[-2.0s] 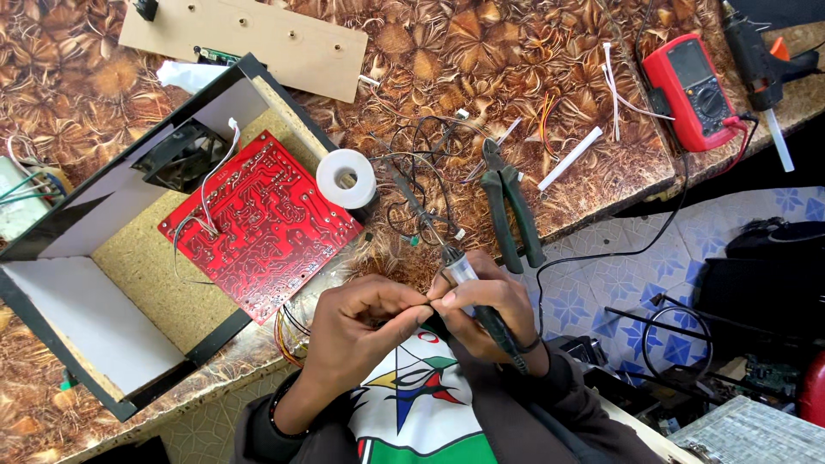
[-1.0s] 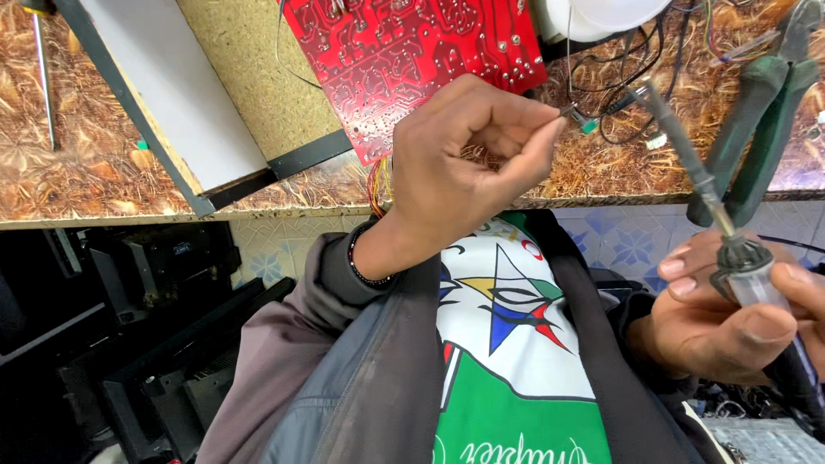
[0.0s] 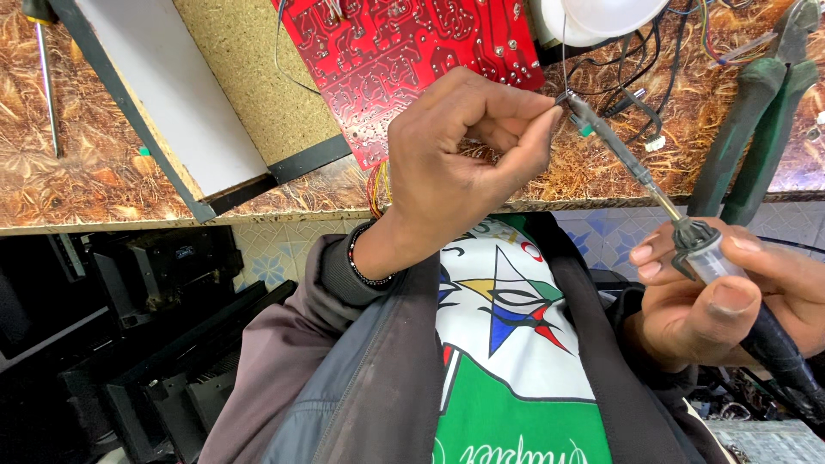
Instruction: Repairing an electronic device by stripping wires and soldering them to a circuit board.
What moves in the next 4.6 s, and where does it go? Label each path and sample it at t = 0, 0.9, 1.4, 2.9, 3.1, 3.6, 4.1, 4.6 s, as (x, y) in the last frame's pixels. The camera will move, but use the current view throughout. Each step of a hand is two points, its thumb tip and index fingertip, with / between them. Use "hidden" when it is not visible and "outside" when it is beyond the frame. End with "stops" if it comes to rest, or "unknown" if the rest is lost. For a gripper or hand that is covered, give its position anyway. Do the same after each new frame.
soldering iron: (706, 258) (744, 293) (753, 305) (758, 277) (738, 270) (724, 274) (732, 296) (746, 260)
thin black wire: (561, 101) (573, 138) (576, 150) hidden hidden hidden (610, 310) (456, 227)
left hand: (550, 113)/(542, 117) (559, 152)/(550, 148) (555, 173)/(556, 150) (564, 237)/(568, 220) (588, 253)/(580, 241) (588, 263)/(582, 253) (596, 299)/(590, 289) (453, 236)/(448, 226)
right hand: (733, 296)/(737, 254) (795, 334)/(685, 307) (808, 347)/(695, 315) (672, 303)/(725, 293) (666, 296)/(703, 290) (655, 303)/(681, 291) (641, 327)/(687, 322) (703, 308)/(700, 269)

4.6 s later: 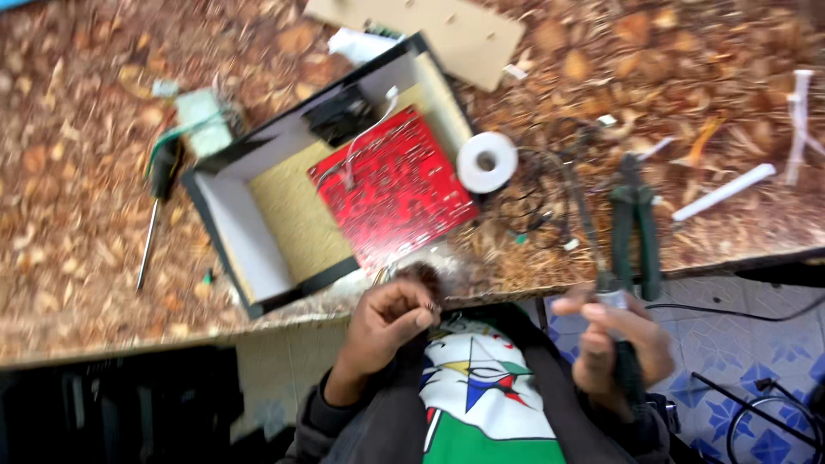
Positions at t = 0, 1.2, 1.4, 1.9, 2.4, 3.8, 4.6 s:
soldering iron: (611, 300) (490, 300) (468, 284) (434, 241) (428, 257) (348, 150) (350, 159)
red circuit board: (393, 188) (393, 188) (393, 188) (393, 192) (386, 204) (328, 162) (338, 171)
thin black wire: (432, 309) (423, 283) (426, 283) (417, 285) (370, 305) (325, 177) (333, 185)
left hand: (429, 315)/(426, 309) (414, 291)/(421, 279) (418, 289)/(422, 279) (413, 292)/(413, 279) (367, 314)/(363, 303) (321, 187)/(321, 187) (328, 193)/(326, 192)
right hand: (594, 336)/(593, 314) (480, 337)/(476, 315) (450, 313)/(442, 298) (417, 250)/(406, 254) (403, 263)/(395, 275) (340, 175)/(329, 170) (344, 188)/(332, 182)

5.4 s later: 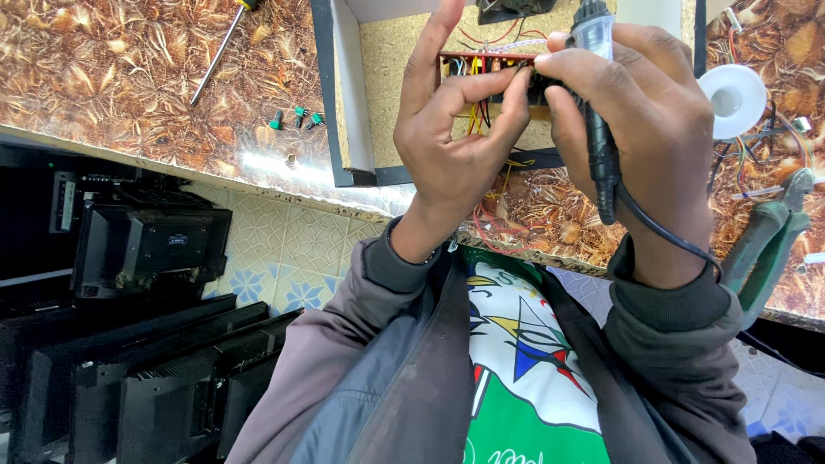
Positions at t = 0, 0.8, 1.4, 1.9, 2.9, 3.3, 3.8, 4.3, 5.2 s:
soldering iron: (593, 39) (579, 132) (593, 168) (794, 234) (721, 215) (728, 220) (712, 224) (768, 229) (629, 113)
red circuit board: (516, 58) (528, 104) (527, 116) (528, 138) (530, 137) (531, 136) (531, 137) (532, 139) (530, 100)
thin black wire: (526, 67) (515, 146) (517, 175) hidden hidden hidden hidden hidden (520, 143)
left hand: (515, 75)/(513, 71) (513, 153)/(500, 145) (511, 180)/(498, 171) (507, 200)/(494, 197) (512, 203)/(500, 198) (512, 202)/(497, 200) (511, 203)/(497, 200) (509, 203)/(500, 199) (515, 145)/(506, 134)
right hand: (552, 76)/(545, 62) (542, 141)/(530, 139) (529, 194)/(545, 169) (806, 275)/(769, 303) (770, 220)/(740, 194) (767, 234)/(747, 203) (760, 240)/(734, 212) (816, 285)/(736, 259) (577, 135)/(588, 127)

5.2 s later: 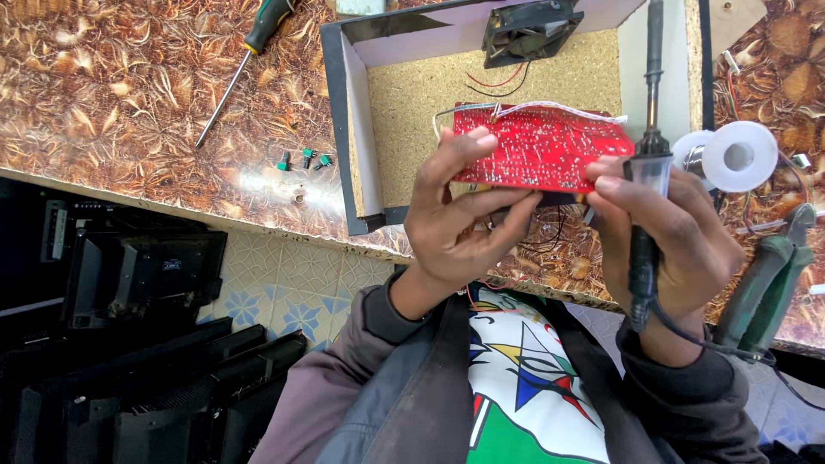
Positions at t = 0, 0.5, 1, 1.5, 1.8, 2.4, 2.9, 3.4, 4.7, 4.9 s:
soldering iron: (648, 174) (664, 108) (658, 99) (659, 102) (660, 105) (655, 182) (824, 392) (767, 360) outside (797, 329)
red circuit board: (541, 148) (540, 126) (537, 120) (539, 122) (538, 124) (555, 150) (555, 166) (559, 166) (548, 178) (549, 180)
thin black wire: (536, 196) (540, 146) (524, 163) (524, 167) (526, 169) (535, 193) (524, 225) (536, 229) hidden hidden
left hand: (531, 197)/(523, 188) (535, 148)/(531, 143) (531, 138)/(531, 138) (530, 141)/(527, 149) (532, 144)/(533, 150) (531, 195)/(523, 191) (520, 220)/(507, 221) (520, 219)/(512, 224) (516, 238)/(508, 239) (520, 242)/(509, 244)
right hand: (596, 191)/(607, 186) (609, 139)/(617, 125) (612, 118)/(614, 114) (613, 127)/(614, 121) (609, 128)/(615, 125) (601, 201)/(611, 189) outside/(796, 372) outside/(774, 347) outside outside/(792, 312)

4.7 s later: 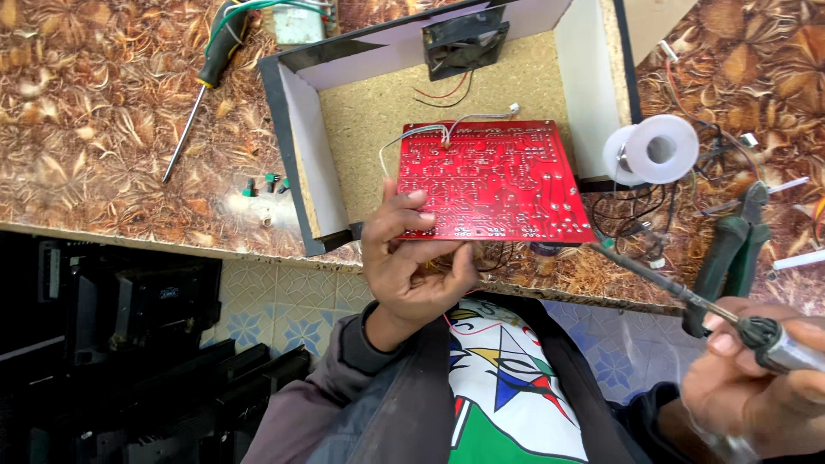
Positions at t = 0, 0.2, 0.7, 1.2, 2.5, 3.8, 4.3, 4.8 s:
soldering iron: (780, 345) (739, 306) (678, 267) (669, 278) (776, 325) (741, 330) (674, 261) (672, 234)
right hand: (813, 380)/(776, 329) (786, 338)/(736, 290) (736, 285)/(689, 252) (736, 299)/(676, 259) outside/(795, 314) (805, 364)/(782, 305) (717, 257)/(711, 253) (711, 226)/(704, 211)

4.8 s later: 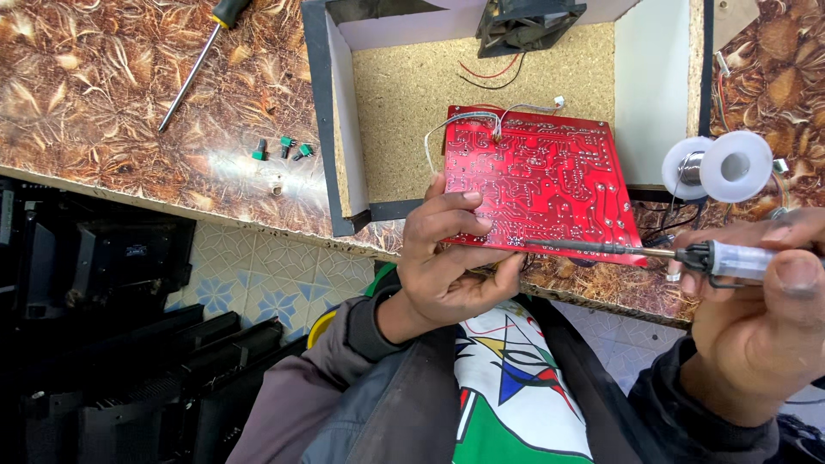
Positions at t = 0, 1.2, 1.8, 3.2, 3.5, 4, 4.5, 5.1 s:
soldering iron: (732, 260) (727, 209) (677, 232) (698, 157) (699, 156) (700, 158) (698, 157) (693, 158)
red circuit board: (539, 183) (536, 184) (539, 173) (564, 155) (563, 155) (566, 155) (569, 159) (570, 161)
thin black wire: hidden hidden (541, 250) (546, 177) (542, 176) (538, 173) (538, 181) (500, 202)
left hand: (521, 253)/(507, 254) (521, 256)/(506, 257) (526, 236)/(511, 237) (540, 184)/(533, 179) (534, 183)/(530, 181) (529, 184)/(527, 181) (525, 190)/(522, 193) (528, 186)/(522, 195)
right hand: (783, 259)/(769, 241) (775, 190)/(762, 183) (630, 246)/(624, 240) (624, 181)/(655, 165) (624, 181)/(655, 160) (626, 184)/(656, 163) (626, 186)/(654, 163) (625, 179)/(653, 163)

